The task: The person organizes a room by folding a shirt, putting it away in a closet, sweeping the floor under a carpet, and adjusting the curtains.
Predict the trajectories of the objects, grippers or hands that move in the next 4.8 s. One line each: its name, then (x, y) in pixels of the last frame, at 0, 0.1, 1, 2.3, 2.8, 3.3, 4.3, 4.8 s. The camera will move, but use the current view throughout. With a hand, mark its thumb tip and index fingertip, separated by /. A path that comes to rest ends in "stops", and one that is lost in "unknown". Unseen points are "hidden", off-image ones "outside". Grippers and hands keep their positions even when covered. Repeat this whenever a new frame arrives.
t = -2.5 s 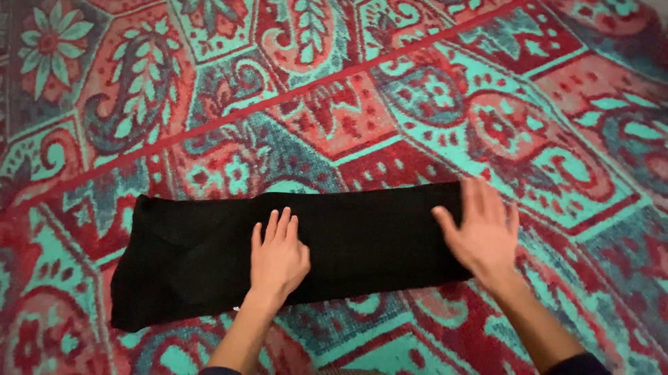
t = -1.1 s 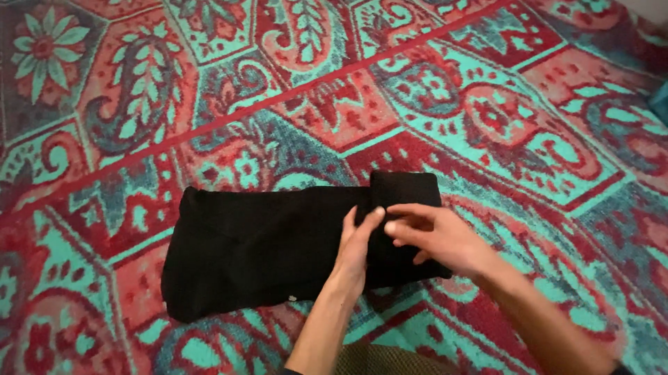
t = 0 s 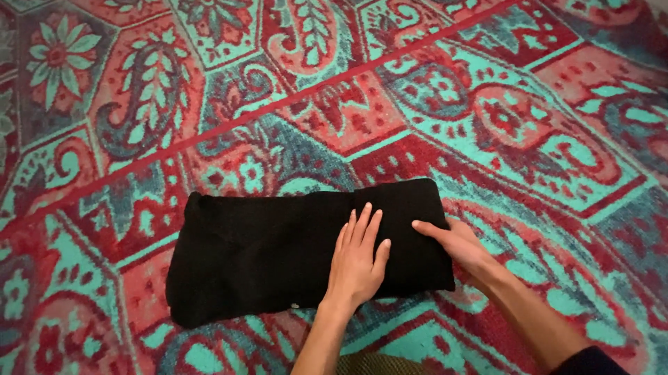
black shirt: (308, 250) (311, 251) (339, 245) (335, 256) (290, 211) (384, 241) (415, 128) hidden
left hand: (388, 244)/(380, 212) (389, 242)/(380, 210) (329, 240)/(305, 228) (308, 236)/(301, 247) (278, 232)/(265, 223) (358, 235)/(355, 211) (375, 137)/(364, 133) unknown
right hand: (401, 223)/(415, 225) (403, 223)/(415, 225) (375, 235)/(384, 208) (361, 239)/(369, 238) (308, 307)/(295, 267) (383, 269)/(389, 248) (463, 111)/(447, 123) unknown

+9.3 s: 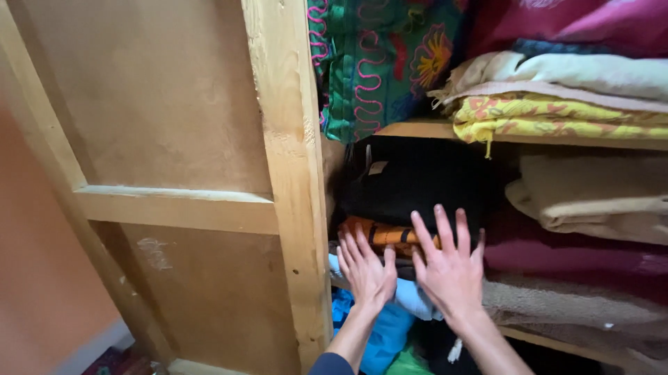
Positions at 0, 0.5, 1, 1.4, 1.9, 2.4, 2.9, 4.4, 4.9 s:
honey-colored wooden closet door with poster: (177, 187) (177, 187) (177, 187) (200, 200) (131, 233) outside outside hidden hidden
left hand: (390, 248)/(356, 223) (385, 306)/(368, 265) (32, 263)/(28, 267) (55, 233)/(81, 240) outside/(2, 286) outside unknown
right hand: (415, 250)/(414, 214) (406, 265)/(407, 225) (126, 289)/(100, 253) (122, 255)/(130, 203) (71, 311)/(85, 242) outside unknown

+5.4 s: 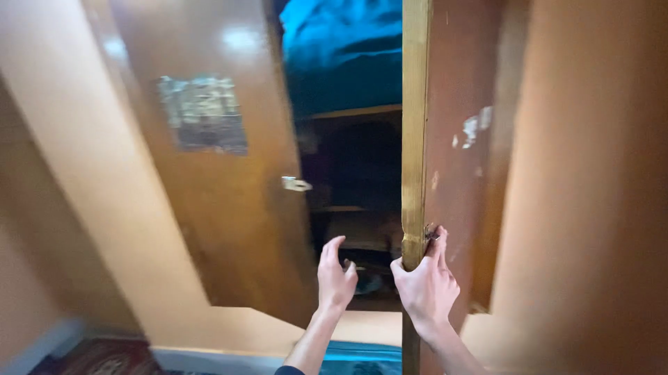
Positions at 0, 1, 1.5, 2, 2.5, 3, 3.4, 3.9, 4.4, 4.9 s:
honey-colored wooden closet door with poster: (214, 146) (196, 146) (193, 150) hidden hidden hidden hidden hidden hidden hidden
dark brown wooden closet door: (454, 167) (430, 178) (451, 203) (455, 214) stops
left hand: (346, 264)/(344, 237) (292, 196)/(289, 178) (313, 203)/(300, 181) (321, 241)/(323, 220) outside unknown
right hand: (402, 262)/(443, 226) (318, 240)/(326, 210) (322, 238)/(326, 209) (341, 250)/(348, 230) outside unknown

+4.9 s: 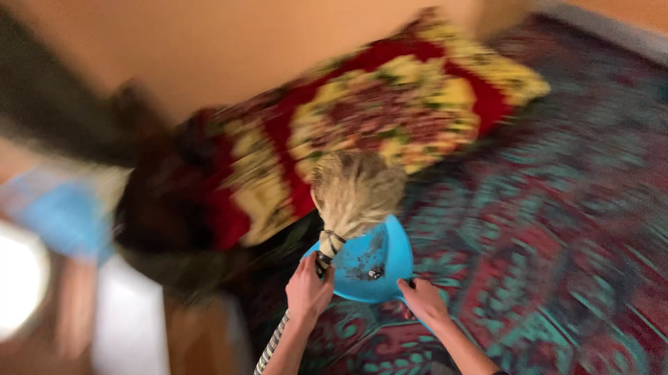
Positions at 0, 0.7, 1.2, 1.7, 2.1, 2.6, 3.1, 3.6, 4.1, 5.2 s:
straw hand broom: (334, 234) (567, 187) outside outside outside outside outside (546, 353) outside outside
blue plastic dustpan: (367, 262) outside outside outside outside outside outside (666, 271) outside outside
red and teal patterned carpet with red border: (511, 271) (511, 271) (511, 271) (511, 271) (511, 271) (511, 271) (511, 271) (511, 271) (511, 271) outside
left hand: (329, 266)/(316, 253) (625, 168)/(613, 166) outside outside outside outside outside outside outside outside
right hand: (396, 285)/(401, 299) outside/(656, 256) outside outside outside outside (637, 250)/(621, 239) (605, 253)/(592, 243) outside outside

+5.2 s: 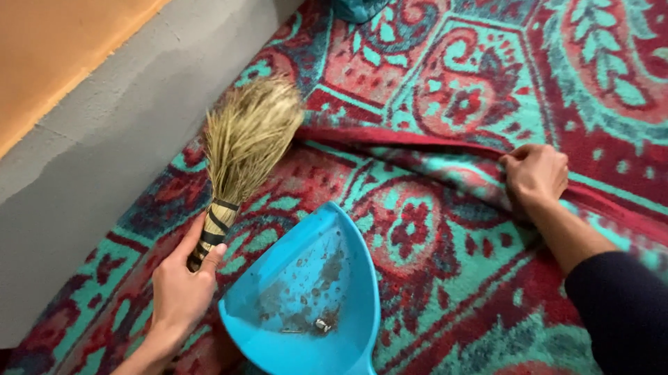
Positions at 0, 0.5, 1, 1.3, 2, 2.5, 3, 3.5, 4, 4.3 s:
straw hand broom: (230, 193) (222, 210) (265, 213) (297, 196) (345, 165) (370, 228) (373, 218) (389, 225) (396, 240) (395, 234)
blue plastic dustpan: (306, 295) (306, 295) (306, 295) (306, 295) (328, 279) (516, 320) (509, 311) (505, 306) (505, 309) (487, 301)
red and teal patterned carpet with red border: (470, 83) (466, 84) (493, 66) (486, 79) (589, 104) stops
left hand: (219, 248)/(200, 211) (212, 256)/(196, 223) (244, 262)/(235, 226) (276, 238)/(270, 199) (319, 194)/(332, 170) (334, 255)/(348, 246) (337, 251)/(346, 242) (349, 252)/(356, 252) (351, 266)/(365, 247) (338, 269)/(368, 232)
right hand: (500, 158)/(507, 157) (474, 187)/(479, 182) (493, 155)/(512, 127) (484, 167)/(506, 134) (368, 318)/(381, 345) (571, 372)/outside (563, 352)/outside (559, 349)/outside (555, 348)/outside (540, 337)/outside

